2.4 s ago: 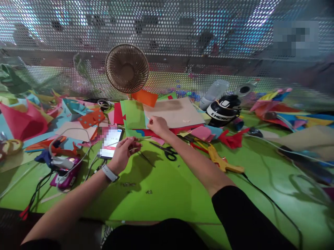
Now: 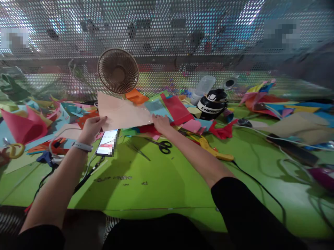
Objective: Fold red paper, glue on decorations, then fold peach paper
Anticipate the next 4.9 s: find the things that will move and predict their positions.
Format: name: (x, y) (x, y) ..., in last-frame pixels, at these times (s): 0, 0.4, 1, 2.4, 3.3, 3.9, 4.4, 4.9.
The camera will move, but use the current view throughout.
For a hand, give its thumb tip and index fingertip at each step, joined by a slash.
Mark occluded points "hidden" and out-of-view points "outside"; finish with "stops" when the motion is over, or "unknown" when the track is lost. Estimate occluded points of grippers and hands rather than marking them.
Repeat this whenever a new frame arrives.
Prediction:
peach paper sheet: (124, 113) (100, 120) hidden (152, 171) (171, 182) (148, 180) (158, 187) (159, 186)
left hand: (108, 118)/(108, 123) (81, 132)/(79, 137) unknown
right hand: (157, 122)/(153, 114) (154, 122)/(154, 113) (155, 122)/(152, 112) (185, 189)/(170, 188) (176, 180)/(162, 175) (181, 194)/(172, 199) (193, 225)/(186, 229) (194, 222)/(187, 226)

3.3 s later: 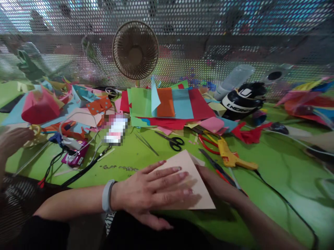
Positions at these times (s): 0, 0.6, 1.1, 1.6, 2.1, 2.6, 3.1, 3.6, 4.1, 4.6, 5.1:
peach paper sheet: (180, 181) (154, 174) (164, 183) (164, 182) (155, 167) (151, 160) (149, 156) (147, 155) (148, 155) (151, 155) (150, 154)
left hand: (169, 227)/(188, 193) (127, 155)/(135, 142) (149, 158)/(147, 145) (160, 140)/(156, 129) (153, 215)/(169, 182) (146, 200)/(156, 175) (154, 171)/(162, 154) (156, 181)/(164, 166) (159, 189)/(163, 166) (160, 191)/(163, 167) (159, 191)/(163, 167)
right hand: (185, 179)/(169, 171) (188, 194)/(177, 197) (199, 228)/(190, 230) (200, 226)/(192, 228) (186, 194)/(175, 198) (174, 168)/(185, 173) (173, 160)/(173, 157) (172, 158)/(173, 153) (171, 157)/(172, 151) (167, 185)/(163, 167) (166, 196)/(162, 166)

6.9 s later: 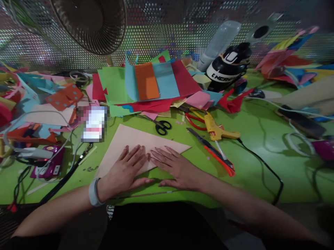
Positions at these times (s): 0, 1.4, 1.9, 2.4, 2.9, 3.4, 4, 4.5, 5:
left hand: (150, 182)/(150, 156) (147, 179)/(152, 154) (148, 176)/(154, 152) (148, 172)/(154, 152) (147, 174)/(153, 152) (148, 180)/(150, 155) (150, 183)/(152, 153) (150, 185)/(152, 155) (149, 190)/(151, 157)
right hand: (159, 187)/(149, 159) (159, 182)/(150, 155) (162, 178)/(157, 150) (162, 173)/(160, 147) (162, 175)/(159, 147) (161, 177)/(158, 150) stops

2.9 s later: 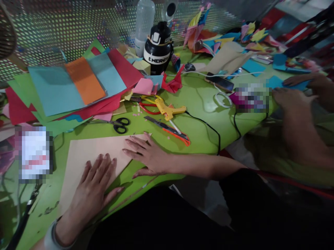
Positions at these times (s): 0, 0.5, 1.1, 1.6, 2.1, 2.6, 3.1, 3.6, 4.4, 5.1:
peach paper sheet: (97, 160) (99, 161) (99, 162) (99, 161) (100, 162) (99, 163) (102, 164) (102, 165) (101, 173) (98, 170)
left hand: (120, 185)/(117, 161) (122, 190)/(116, 164) (123, 193)/(115, 163) (124, 196)/(117, 164) (126, 199)/(118, 166) (127, 203)/(124, 169) (127, 203)/(127, 171) (123, 209)/(125, 177) outside/(108, 201) (130, 229)/(124, 181)
right hand: (133, 178)/(123, 151) (134, 180)/(124, 154) (134, 181)/(124, 155) (134, 181)/(124, 156) (134, 180)/(124, 156) (137, 177)/(126, 150) (145, 166)/(136, 137) (147, 175)/(136, 145) (135, 170)/(129, 137) (150, 137)/(140, 122)

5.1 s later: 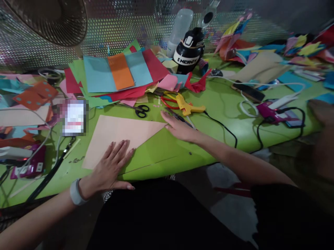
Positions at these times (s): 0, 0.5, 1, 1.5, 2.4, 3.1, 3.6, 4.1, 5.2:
peach paper sheet: (118, 138) (124, 136) (126, 137) (128, 125) (134, 120) (136, 116) (138, 160) (128, 148) (126, 146)
left hand: (133, 190)/(137, 150) (128, 184)/(137, 152) (110, 196)/(119, 162) (111, 165)/(118, 163) (107, 127)/(105, 128) (115, 116)/(117, 117) (123, 132)/(126, 132) (126, 137)/(131, 125) (124, 139)/(123, 121)
right hand: (165, 126)/(158, 111) (147, 131)/(147, 120) (150, 133)/(150, 128) (156, 121)/(158, 121) (147, 120)/(144, 119) (139, 133)/(136, 130) (149, 123)/(142, 115) (155, 143)/(148, 146) (156, 155)/(141, 146)

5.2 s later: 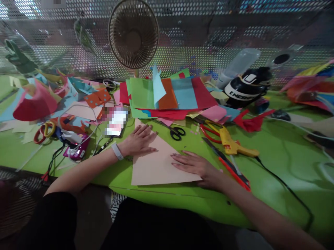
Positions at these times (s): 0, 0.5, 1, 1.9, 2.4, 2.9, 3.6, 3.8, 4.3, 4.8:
peach paper sheet: (156, 160) (153, 152) (154, 159) (156, 174) (160, 174) (160, 175) (158, 176) (158, 174) (161, 175) (161, 173)
left hand: (155, 152)/(158, 134) (136, 130)/(135, 124) (139, 121)/(146, 134) (159, 141)/(157, 137) (159, 144)/(159, 138) (162, 141)/(160, 136) (163, 143)/(158, 140) (163, 144)/(158, 141) (163, 150)/(160, 144) (162, 150)/(160, 144)
right hand: (186, 182)/(171, 165) (189, 171)/(177, 160) unknown

